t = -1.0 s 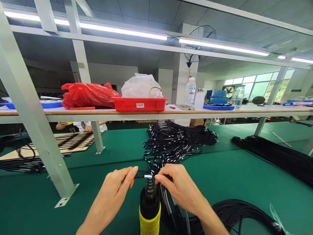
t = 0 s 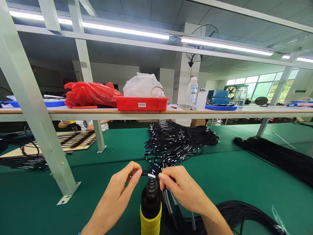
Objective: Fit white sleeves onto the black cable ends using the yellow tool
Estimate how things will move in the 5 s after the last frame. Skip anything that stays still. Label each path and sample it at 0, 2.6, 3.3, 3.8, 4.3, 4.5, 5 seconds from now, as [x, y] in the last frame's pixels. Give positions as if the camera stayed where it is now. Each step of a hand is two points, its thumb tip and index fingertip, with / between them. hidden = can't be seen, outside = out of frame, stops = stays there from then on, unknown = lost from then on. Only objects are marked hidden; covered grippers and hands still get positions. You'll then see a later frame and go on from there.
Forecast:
black cable with white sleeve: [152, 176] [132, 175] [132, 175] hidden hidden hidden hidden
black cable with white sleeve: hidden hidden hidden [151, 188] [152, 176] [153, 175] [152, 174]
right hand: [161, 174]/[165, 193] [190, 182]/[189, 178] [184, 195]/[177, 187] [164, 185]/[165, 193] [161, 174]/[166, 181] [161, 173]/[167, 178] [160, 173]/[165, 177]

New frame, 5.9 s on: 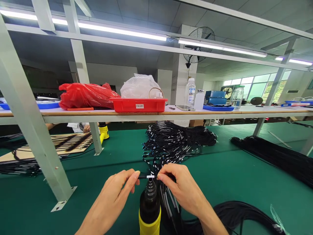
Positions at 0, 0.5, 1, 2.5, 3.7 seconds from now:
left hand: [139, 172]/[136, 189] [142, 176]/[139, 185] [142, 174]/[138, 186] [140, 173]/[134, 188] [141, 174]/[137, 180]

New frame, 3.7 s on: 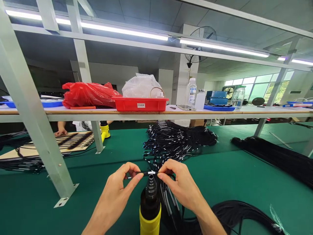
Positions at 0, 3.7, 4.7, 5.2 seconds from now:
black cable with white sleeve: hidden [142, 221] [153, 176] [152, 175]
left hand: [142, 171]/[138, 177] [136, 228]/outside [143, 170]/[134, 186] [144, 170]/[137, 185]
right hand: [160, 173]/[160, 179] [161, 231]/[151, 212] [160, 174]/[163, 181] [160, 174]/[161, 180]

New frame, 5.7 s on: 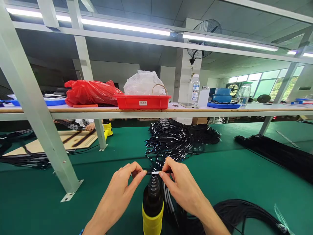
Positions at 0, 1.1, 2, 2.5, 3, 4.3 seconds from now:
left hand: [147, 169]/[141, 181] [144, 169]/[139, 181] [144, 170]/[142, 172] [144, 170]/[143, 176] [144, 168]/[144, 177] [143, 167]/[137, 186]
right hand: [163, 172]/[165, 178] [163, 172]/[160, 181] [162, 174]/[160, 179] [162, 173]/[164, 183] [164, 171]/[164, 179] [164, 172]/[165, 187]

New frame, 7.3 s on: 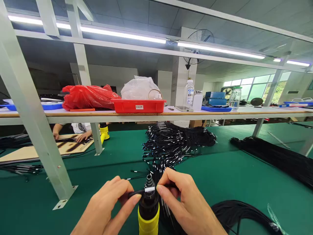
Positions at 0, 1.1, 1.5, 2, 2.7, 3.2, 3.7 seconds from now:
black cable with white sleeve: [149, 189] [150, 174] [150, 174] [149, 174] stops
left hand: [140, 196]/[132, 207] [142, 171]/[135, 183] [142, 172]/[136, 182] [140, 169]/[134, 185] [138, 170]/[133, 188] [139, 171]/[134, 186] [139, 172]/[134, 186]
right hand: [159, 187]/[163, 197] [159, 174]/[161, 180] [159, 175]/[160, 180] [159, 173]/[157, 181] stops

